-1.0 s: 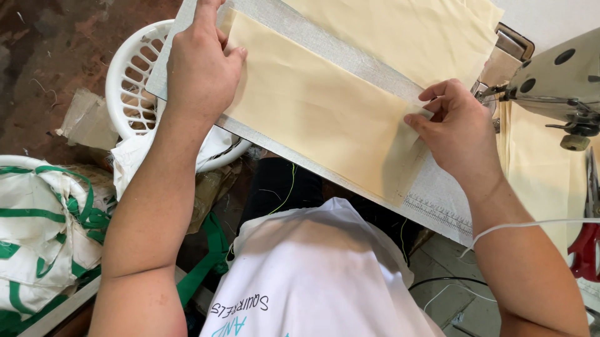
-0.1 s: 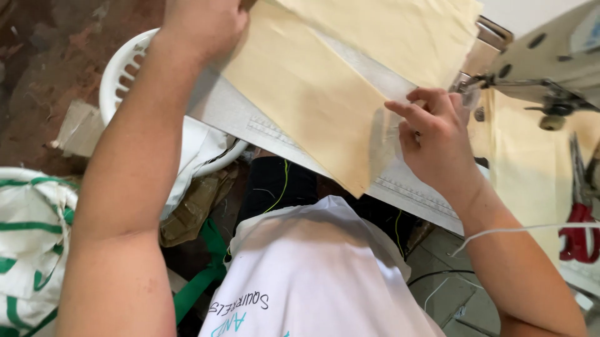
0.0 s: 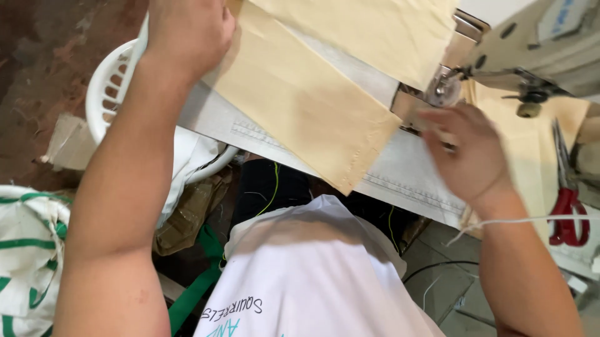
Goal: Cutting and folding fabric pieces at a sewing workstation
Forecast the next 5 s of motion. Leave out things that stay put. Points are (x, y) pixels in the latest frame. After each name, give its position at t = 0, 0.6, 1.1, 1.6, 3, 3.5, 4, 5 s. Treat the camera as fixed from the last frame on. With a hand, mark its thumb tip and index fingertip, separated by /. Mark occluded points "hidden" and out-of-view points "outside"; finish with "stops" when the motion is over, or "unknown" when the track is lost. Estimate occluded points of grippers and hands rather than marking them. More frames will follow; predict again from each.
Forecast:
wide cream fabric panel: (288, 94) (276, 90) (278, 131) stops
narrow cream fabric strip: (520, 159) (523, 175) (493, 208) (323, 132) (279, 79) (297, 87) (307, 106) (307, 106)
right hand: (434, 132)/(427, 117) (546, 174)/(547, 181) (488, 199)/(459, 187) (416, 176)/(410, 166) (381, 117)/(389, 103) (474, 148)/(483, 148) (415, 156)/(405, 139) (568, 229)/(580, 217)

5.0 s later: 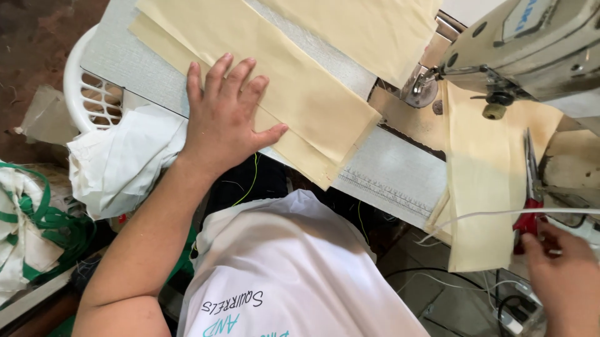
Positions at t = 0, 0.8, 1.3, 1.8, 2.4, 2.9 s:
red-handled scissors: (532, 197) (571, 226) (434, 211) (389, 211) (377, 206) (407, 196)
left hand: (285, 128)/(261, 80) (313, 170)/(314, 177) stops
right hand: (531, 237)/(543, 226) (582, 261)/outside (463, 245)/(466, 239) (414, 238)/(432, 240) (402, 237)/(425, 229) (447, 231)/(461, 207)

